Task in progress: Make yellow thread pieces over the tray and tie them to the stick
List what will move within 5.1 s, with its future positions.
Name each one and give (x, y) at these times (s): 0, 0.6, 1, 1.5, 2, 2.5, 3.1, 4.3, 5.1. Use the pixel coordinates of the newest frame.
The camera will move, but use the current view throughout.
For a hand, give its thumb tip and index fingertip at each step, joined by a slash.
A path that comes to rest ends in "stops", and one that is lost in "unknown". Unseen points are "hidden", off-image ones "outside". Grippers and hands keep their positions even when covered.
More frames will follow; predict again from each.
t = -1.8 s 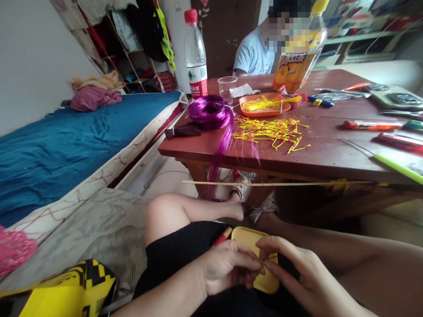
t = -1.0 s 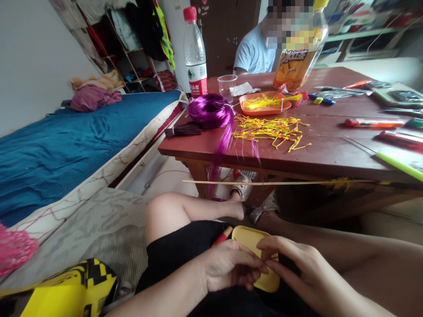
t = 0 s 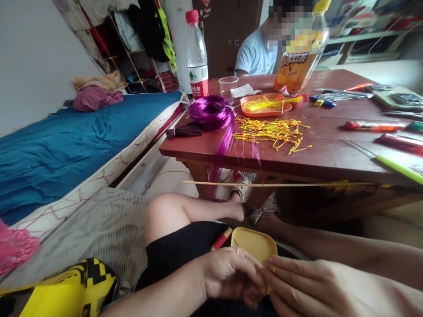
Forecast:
small yellow thread piece on thin dark wire: (270, 280) (260, 253) (264, 254) (255, 233) (260, 238) (266, 243) (265, 240) (266, 242) (267, 234)
left hand: (259, 286)/(263, 286) (262, 258)/(267, 266) (259, 258)/(265, 260) (256, 251)/(264, 264) (259, 247)/(266, 258) (260, 244)/(253, 245) (260, 245)/(268, 257) (261, 246)/(256, 247) (261, 244)/(269, 257)
right hand: outside/(266, 307) (266, 249)/(258, 254) (267, 249)/(253, 248) (255, 234)/(251, 242) (252, 219)/(251, 230) (276, 261)/(261, 254) (260, 229)/(258, 239) (277, 262)/(259, 256) (263, 226)/(261, 235)

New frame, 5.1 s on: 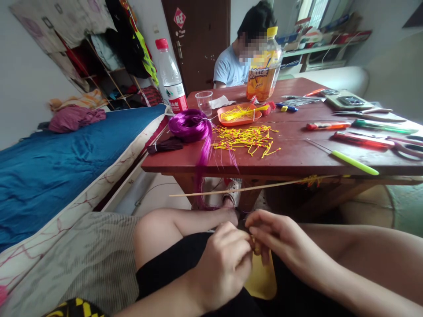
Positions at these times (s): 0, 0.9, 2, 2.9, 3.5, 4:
small yellow thread piece on thin dark wire: (253, 241) (253, 247) (261, 257) (262, 262) hidden hidden
left hand: (249, 253)/(257, 264) (248, 257)/(254, 270) (256, 263)/(253, 264) (255, 268)/(248, 266) (251, 265)/(261, 271) (249, 261)/(255, 275)
right hand: (248, 234)/(248, 243) (247, 242)/(248, 250) (273, 273)/(255, 276) (276, 286)/(249, 282) (241, 235)/(250, 249) (246, 237)/(250, 248)

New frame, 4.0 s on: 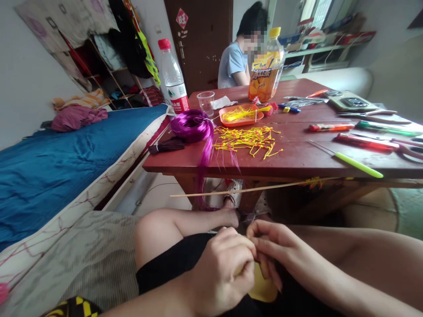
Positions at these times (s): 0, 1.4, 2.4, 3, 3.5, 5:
small yellow thread piece on thin dark wire: hidden (248, 243) (251, 263) (251, 265) (252, 266) (254, 261)
left hand: (250, 263)/(257, 278) (243, 251)/(250, 262) (246, 264)/(248, 271) (245, 265)/(248, 272) (248, 266)/(252, 277) (258, 259)/(251, 261)
right hand: (247, 239)/(251, 250) (253, 247)/(246, 256) (248, 271)/(258, 279) (251, 267)/(259, 282) (253, 267)/(259, 282) (250, 267)/(254, 279)

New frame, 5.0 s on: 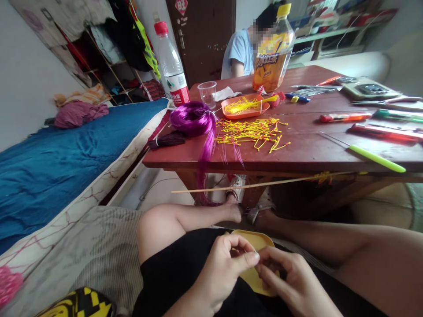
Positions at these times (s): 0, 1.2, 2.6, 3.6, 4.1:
small yellow thread piece on thin dark wire: (258, 259) (256, 269) (257, 254) (253, 250) (251, 254)
left hand: (261, 257)/(255, 258) (260, 278)/(247, 258) (254, 277)/(255, 300) unknown
right hand: (253, 264)/(257, 277) (260, 270)/(257, 282) (259, 258)/(258, 263) (253, 256)/(252, 264) (251, 259)/(250, 261)

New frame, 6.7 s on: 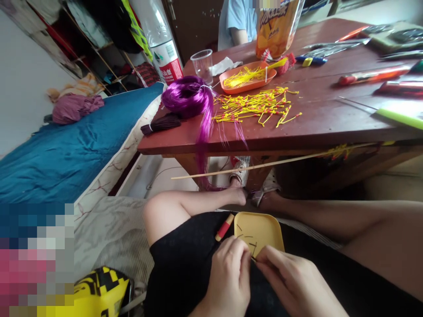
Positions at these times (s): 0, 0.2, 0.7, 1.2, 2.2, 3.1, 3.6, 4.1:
small yellow thread piece on thin dark wire: (254, 259) (254, 258) (255, 257) (252, 253) (255, 252) (255, 248) (259, 236) (263, 237)
awl with lime-green handle: (387, 114) (387, 114) (387, 114) (387, 114) (387, 114) (387, 114) (387, 114) (299, 220)
left hand: (244, 252)/(250, 268) (245, 254)/(251, 270) (246, 254)/(250, 270) (251, 250)/(249, 268) (250, 242)/(254, 261) (265, 252)/(253, 264) (252, 232)/(243, 243) (258, 232)/(252, 249)
right hand: (258, 259)/(264, 275) (258, 259)/(266, 277) (257, 262)/(257, 267) (258, 261)/(256, 264) (256, 264)/(254, 271) (255, 254)/(263, 256) (361, 154)/(358, 136) (291, 227)/(289, 234)

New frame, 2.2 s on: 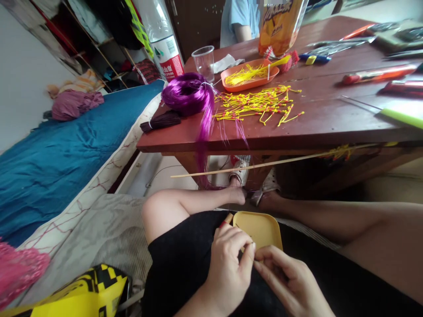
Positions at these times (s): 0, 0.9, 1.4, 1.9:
small yellow thread piece on thin dark wire: (254, 252) (254, 248) (258, 236) (262, 237)
awl with lime-green handle: (390, 114) (390, 114) (390, 114) (299, 221)
left hand: (249, 242)/(253, 261) (264, 253)/(252, 264) (252, 232)/(242, 243) (257, 233)/(251, 249)
right hand: (255, 264)/(253, 271) (254, 254)/(262, 257) (364, 154)/(361, 136) (291, 228)/(289, 234)

